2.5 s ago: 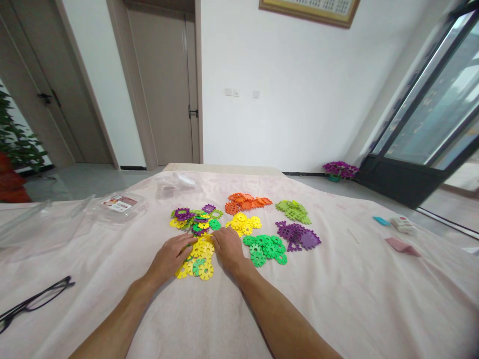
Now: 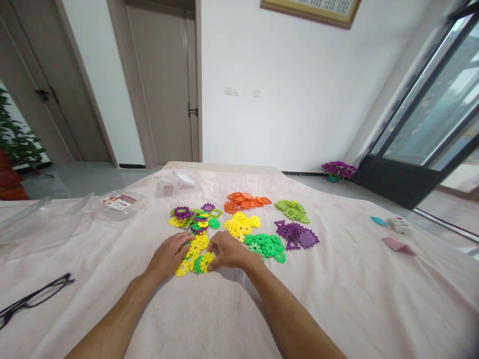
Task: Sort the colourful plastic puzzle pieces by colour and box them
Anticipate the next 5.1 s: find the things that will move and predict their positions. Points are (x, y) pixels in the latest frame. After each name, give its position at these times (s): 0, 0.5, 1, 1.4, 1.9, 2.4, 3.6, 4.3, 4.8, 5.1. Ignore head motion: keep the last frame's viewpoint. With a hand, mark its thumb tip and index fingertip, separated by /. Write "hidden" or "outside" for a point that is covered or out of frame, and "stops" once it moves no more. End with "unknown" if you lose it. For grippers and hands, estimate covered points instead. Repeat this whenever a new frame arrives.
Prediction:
yellow snowflake disc: (207, 261) (215, 240) (242, 219) hidden hidden hidden hidden hidden hidden hidden
green snowflake disc: (199, 264) (199, 264) (199, 264) (204, 260) (232, 239) hidden hidden hidden hidden hidden
yellow snowflake disc: hidden hidden hidden hidden (196, 261) (196, 261) (224, 228) hidden hidden hidden
right hand: (210, 271)/(209, 253) (217, 239)/(219, 240) (243, 219)/(241, 213) (199, 268)/(204, 254) (232, 235)/(229, 237) (238, 234)/(235, 236) (224, 233)/(225, 228) (204, 250)/(209, 245) (204, 254)/(208, 245) (207, 253)/(207, 245)

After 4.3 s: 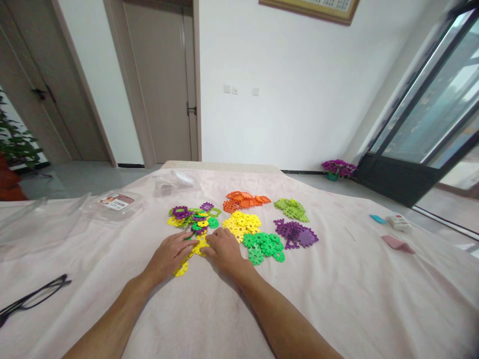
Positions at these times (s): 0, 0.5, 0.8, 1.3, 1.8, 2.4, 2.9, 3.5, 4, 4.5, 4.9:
small bunch of yellow discs: (201, 244) (201, 246) (202, 247) (251, 240) (258, 256) stops
yellow snowflake disc: hidden hidden hidden hidden (205, 256) (206, 253) (239, 219) hidden hidden hidden hidden
green snowflake disc: hidden hidden hidden hidden (198, 254) (198, 254) (198, 254) (198, 254) (203, 250) (251, 239) hidden
left hand: (191, 246)/(198, 242) (188, 243)/(193, 239) (188, 243)/(194, 239) (191, 245)/(190, 232) (192, 237)/(188, 221) (180, 239)/(184, 231) (181, 240)/(186, 234) stops
right hand: (202, 250)/(207, 245) (202, 254)/(206, 244) (205, 252)/(205, 245) (250, 239)/(243, 233) (225, 251)/(221, 245) (211, 258)/(213, 251) (245, 221)/(245, 217) (199, 257)/(199, 246) (206, 249)/(204, 246) (253, 234)/(249, 233) (253, 253)/(253, 244)

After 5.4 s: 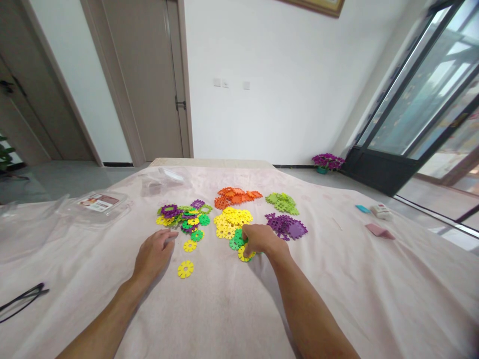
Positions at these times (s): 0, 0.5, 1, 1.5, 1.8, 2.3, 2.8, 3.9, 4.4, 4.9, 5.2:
pile of purple pieces: (287, 226) (287, 226) (287, 226) (287, 226) (287, 226) (287, 226) (287, 226) (285, 225) (284, 225) (298, 218) (300, 213)
small bunch of yellow discs: (245, 253) (244, 221) hidden hidden hidden hidden hidden hidden hidden hidden hidden
green snowflake disc: (196, 235) (196, 235) (196, 235) (195, 239) (200, 237) (226, 220) hidden hidden hidden hidden hidden
right hand: (247, 259)/(244, 241) (248, 226)/(248, 219) (215, 234)/(211, 231) (196, 245)/(200, 242) (201, 236)/(203, 238) (238, 211)/(235, 214) (224, 224)/(221, 218) unknown

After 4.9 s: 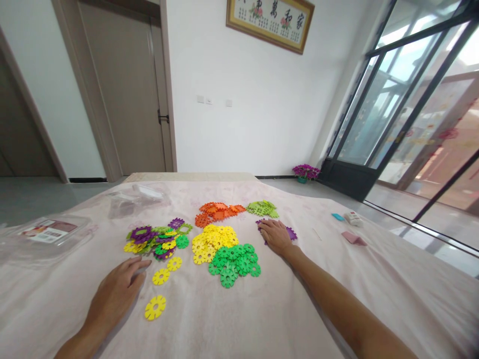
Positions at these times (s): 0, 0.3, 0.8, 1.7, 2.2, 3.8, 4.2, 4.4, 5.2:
pile of purple pieces: (278, 232) (279, 227) (279, 227) (279, 227) (279, 227) (285, 225) (287, 226) (290, 227) (284, 227)
pile of green discs: (234, 263) (234, 263) (226, 261) (245, 257) (251, 245) (248, 232) stops
right hand: (262, 230)/(258, 226) (250, 229)/(246, 225) (228, 281)/(219, 275) (237, 286)/(229, 277) (248, 259)/(243, 251) (266, 217)/(262, 215) (265, 223)/(262, 224) (263, 219)/(260, 222) (168, 272)/(172, 267)

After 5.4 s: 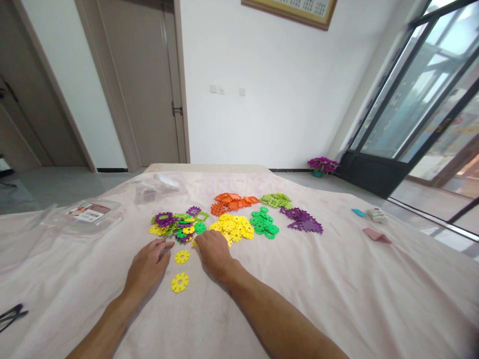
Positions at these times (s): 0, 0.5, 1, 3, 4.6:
pile of mixed-colour pieces: (177, 224) (177, 224) (177, 224) (174, 244) (170, 248)
yellow snowflake disc: (195, 242) (217, 230) hidden hidden hidden
lime green square piece: (202, 215) (202, 215) (202, 215) (202, 215) (254, 210)
purple square piece: (193, 210) (193, 210) (193, 210) (190, 224) (196, 242)
left hand: (167, 250)/(172, 245) (166, 251)/(172, 245) (167, 251)/(172, 245) (171, 224)/(171, 223) (136, 234)/(139, 231)
right hand: (197, 245)/(197, 245) (217, 227)/(216, 229) (181, 262)/(187, 259) (208, 242)/(198, 234) (256, 205)/(258, 208)

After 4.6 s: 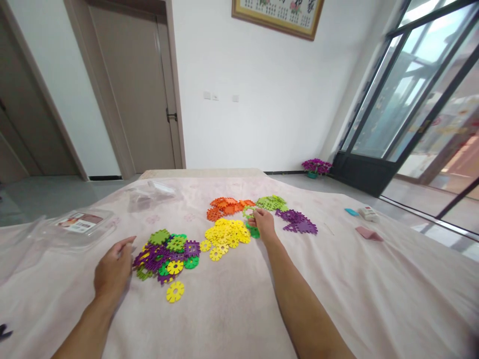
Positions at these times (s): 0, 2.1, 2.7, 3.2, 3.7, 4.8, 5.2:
left hand: (130, 243)/(133, 240) (145, 246)/(149, 243) stops
right hand: (251, 209)/(254, 211) (255, 217)/(251, 210) (186, 249)/(186, 247) (187, 249)/(183, 245) (190, 245)/(187, 244) (170, 278)/(172, 271) (170, 276)/(173, 267)

